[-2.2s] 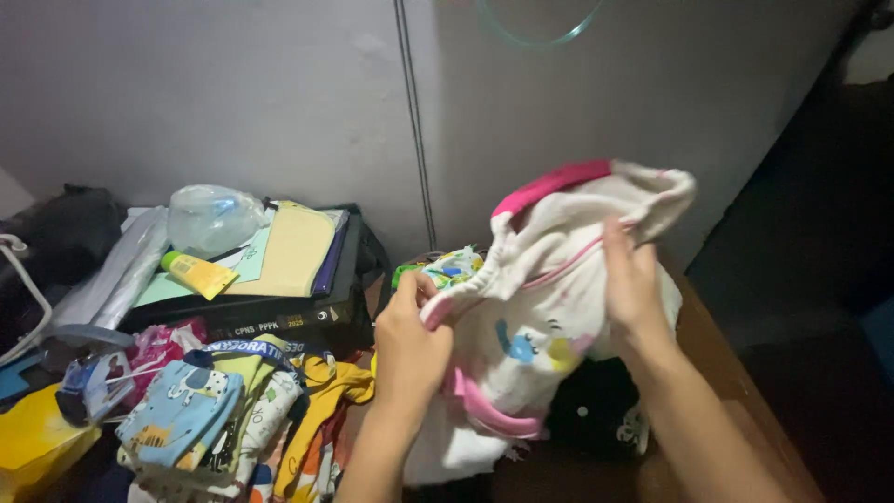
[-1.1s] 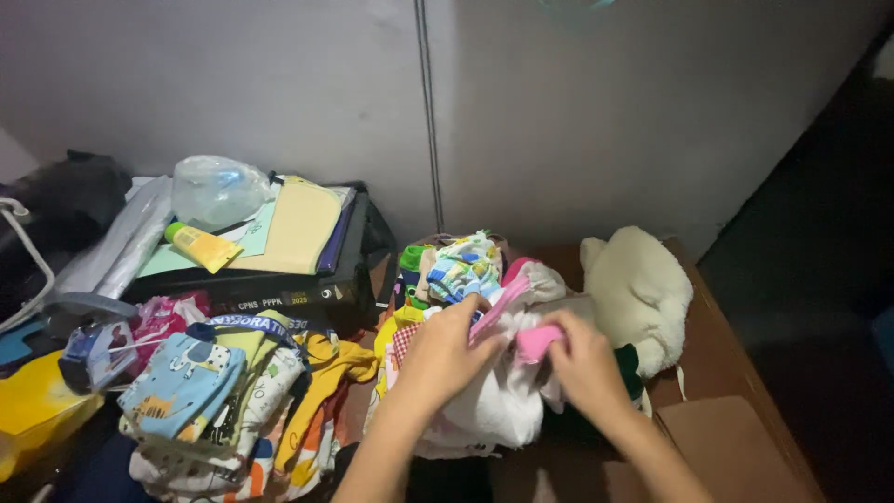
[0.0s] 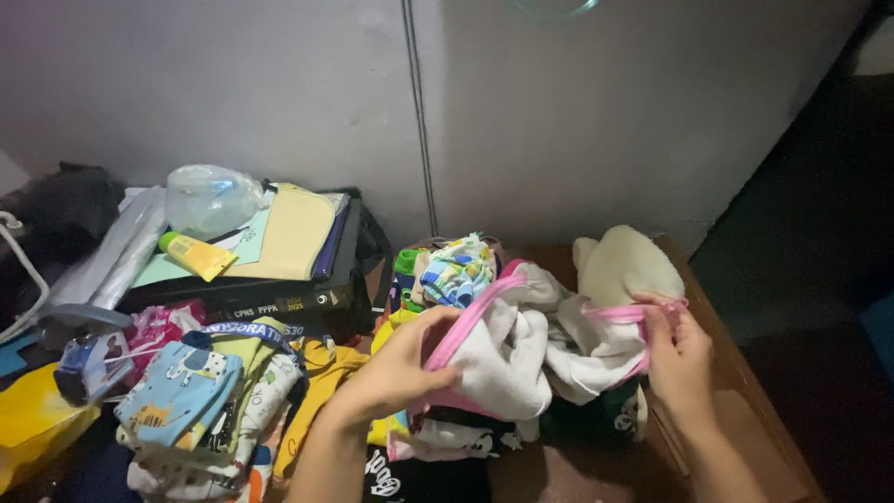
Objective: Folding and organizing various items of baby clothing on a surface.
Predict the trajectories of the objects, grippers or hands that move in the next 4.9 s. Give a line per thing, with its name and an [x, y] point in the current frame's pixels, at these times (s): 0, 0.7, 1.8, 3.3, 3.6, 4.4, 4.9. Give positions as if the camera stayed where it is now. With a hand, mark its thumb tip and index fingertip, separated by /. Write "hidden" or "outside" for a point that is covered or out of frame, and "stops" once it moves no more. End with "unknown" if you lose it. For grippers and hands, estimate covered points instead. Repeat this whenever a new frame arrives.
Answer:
white baby zip hoodie with pink trim: [524, 342] [539, 336] [561, 306] [546, 302] [546, 301] [547, 302] [552, 311]
left hand: [462, 374]/[471, 326] [478, 334]/[468, 293] [573, 334]/[581, 328] [563, 339]/[577, 323] [562, 339]/[576, 324] [561, 348]/[575, 330] [557, 346]/[560, 340]
right hand: [645, 309]/[633, 297] [628, 321]/[627, 306] [604, 354]/[613, 342] [605, 355]/[614, 344] [605, 351]/[612, 340] [600, 349]/[598, 328] [602, 346]/[590, 336]

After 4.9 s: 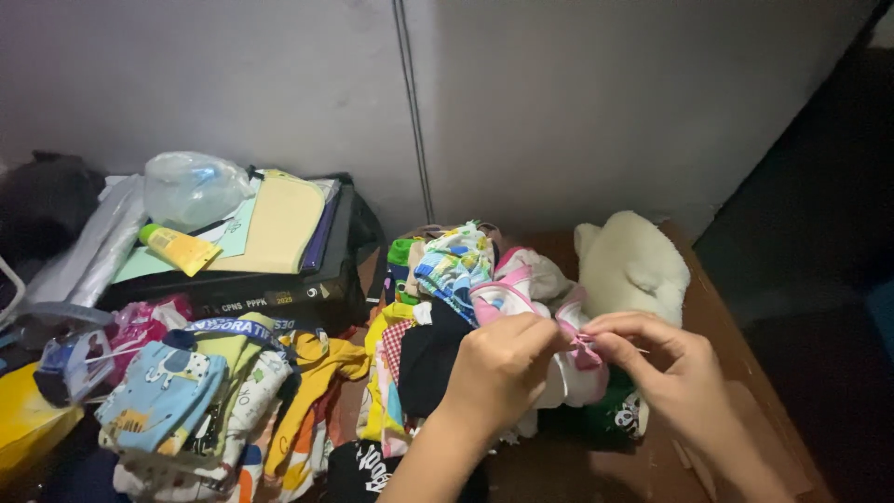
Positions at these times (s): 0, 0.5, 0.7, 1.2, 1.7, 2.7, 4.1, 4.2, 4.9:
white baby zip hoodie with pink trim: [548, 310] [549, 308] [546, 308] [560, 360] [560, 361] [530, 319] [536, 332] [533, 333] [557, 353]
left hand: [553, 350]/[555, 344] [554, 355]/[557, 341] [545, 357]/[563, 338] [557, 331]/[560, 333] [552, 334]/[553, 329] [543, 413]/[562, 399] [532, 391]/[526, 396] [528, 395]/[524, 399] [572, 342]/[536, 334]
right hand: [601, 346]/[588, 335] [582, 359]/[588, 338] [587, 355]/[589, 335] [594, 339]/[582, 332] [578, 352]/[572, 339] [564, 367]/[555, 358] [578, 340]/[579, 338] [584, 329]/[583, 326] [576, 290]/[582, 290]

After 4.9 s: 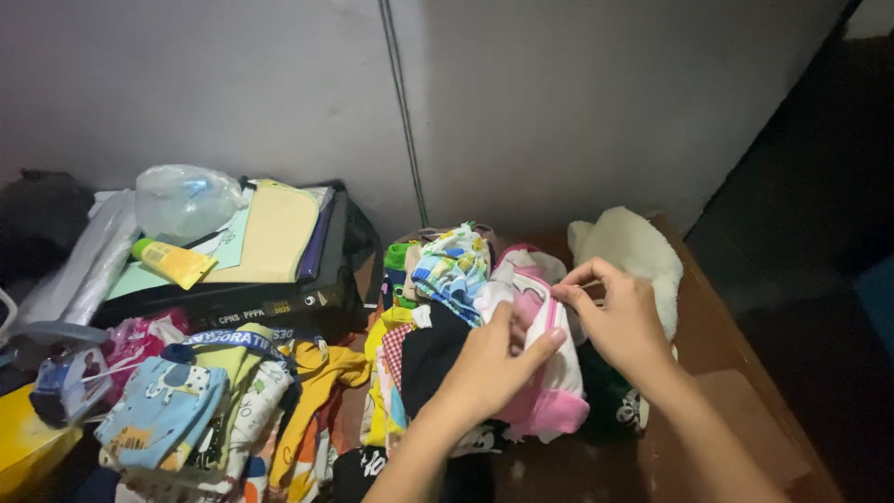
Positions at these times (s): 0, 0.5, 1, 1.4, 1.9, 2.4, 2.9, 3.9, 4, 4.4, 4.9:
white baby zip hoodie with pink trim: [545, 349] [547, 343] [538, 337] [543, 364] [555, 364] [563, 337] [578, 316] [563, 352] [563, 353] [619, 347] [605, 305]
left hand: [558, 337]/[524, 331] [541, 320]/[537, 322] [524, 355]/[517, 367] [551, 298]/[517, 279] [547, 308]/[546, 299] [511, 295]/[498, 263] [485, 286]/[503, 262] [485, 274]/[503, 254] [489, 279]/[505, 259] [500, 330]/[501, 319] [498, 249]/[503, 234]
right hand: [561, 286]/[568, 286] [572, 280]/[570, 280] [589, 262]/[595, 259] [569, 281]/[570, 279] [588, 334]/[597, 305] [614, 282]/[609, 257] [668, 286]/[648, 262] [649, 318]/[640, 287] [672, 313]/[666, 295] [740, 264]/[737, 250] [774, 237]/[783, 217]

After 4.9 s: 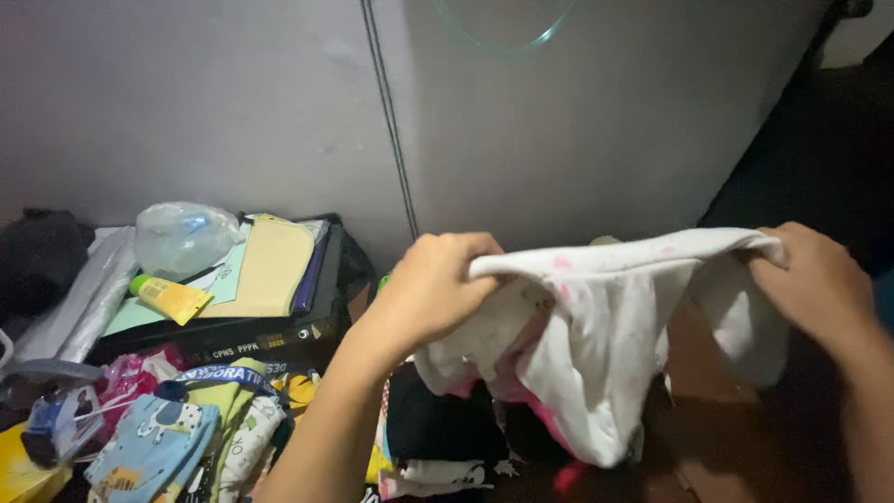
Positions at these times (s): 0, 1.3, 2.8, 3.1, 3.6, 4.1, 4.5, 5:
white baby zip hoodie with pink trim: [601, 328] [615, 361] [658, 460] [662, 469] [658, 446] [678, 453] [659, 437] [634, 423]
left hand: [496, 276]/[500, 261] [583, 367]/[586, 332] outside/[686, 464] [690, 469]/[688, 395] [682, 469]/[673, 392] [657, 468]/[646, 402] [640, 379]/[630, 370] [577, 439]/[591, 410]
right hand: [761, 261]/[767, 243] [682, 291]/[643, 311] [744, 406]/[706, 407] [718, 451]/[698, 433] [674, 449]/[669, 440] [818, 448]/[849, 437] [739, 400]/[774, 385] [650, 488]/[648, 431]

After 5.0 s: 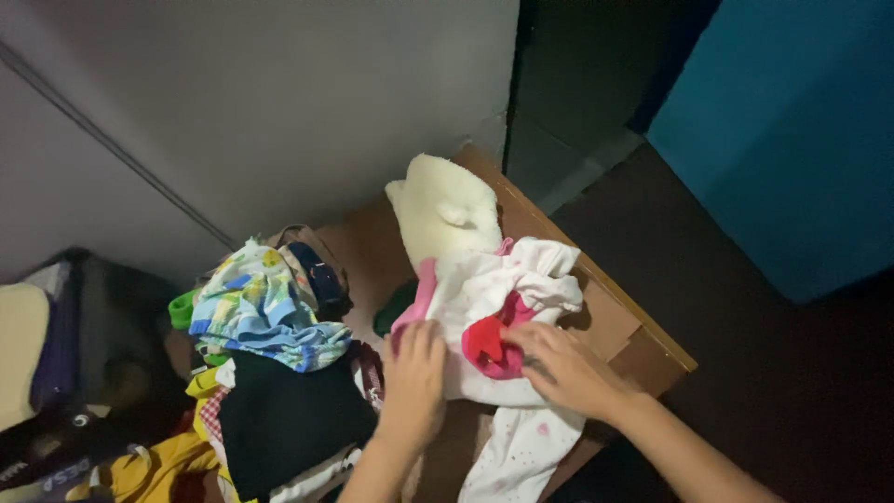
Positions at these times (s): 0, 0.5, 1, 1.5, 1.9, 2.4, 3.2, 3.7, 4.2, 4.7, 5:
white baby zip hoodie with pink trim: [492, 324] [495, 323] [494, 321] [514, 318] [527, 309] [499, 304] [506, 301] [500, 305] [517, 335] stops
left hand: [445, 365]/[446, 334] [445, 376]/[398, 347] [409, 347]/[402, 335] [445, 384]/[421, 327] [426, 305]/[426, 297] [480, 325]/[485, 296] [429, 322]/[423, 298] [444, 353]/[457, 314] [477, 417]/[481, 377] [504, 434]/[508, 372] [500, 329]/[507, 298]
right hand: [522, 374]/[508, 323] [564, 453]/[556, 444] [580, 362]/[571, 366] [599, 308]/[585, 315] [587, 293]/[595, 273] [541, 310]/[531, 295] [581, 346]/[560, 328] [555, 373]/[534, 328] [571, 390]/[548, 370] [546, 276]/[549, 279] [545, 277]/[550, 254]

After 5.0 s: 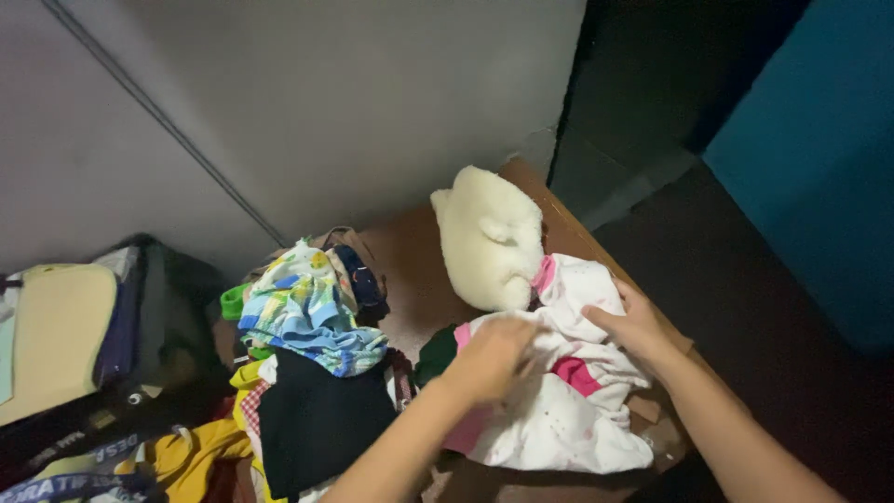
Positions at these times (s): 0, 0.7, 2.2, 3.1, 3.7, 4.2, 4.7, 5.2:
white baby zip hoodie with pink trim: [556, 370] [545, 389] [551, 402] [553, 380] [506, 375] [450, 397] [427, 408] [445, 394]
left hand: [534, 361]/[543, 330] [516, 313]/[542, 300] [549, 393]/[554, 356] [553, 433]/[554, 370] [519, 406]/[503, 354] [489, 432]/[433, 395] [417, 454]/[435, 425] [438, 417]/[450, 419]
right hand: [583, 310]/[590, 285] [611, 354]/[599, 335] [638, 412]/[625, 423] [632, 372]/[609, 354] [587, 358]/[548, 337] [466, 412]/[471, 365] [416, 423]/[408, 391] [433, 367]/[449, 327]

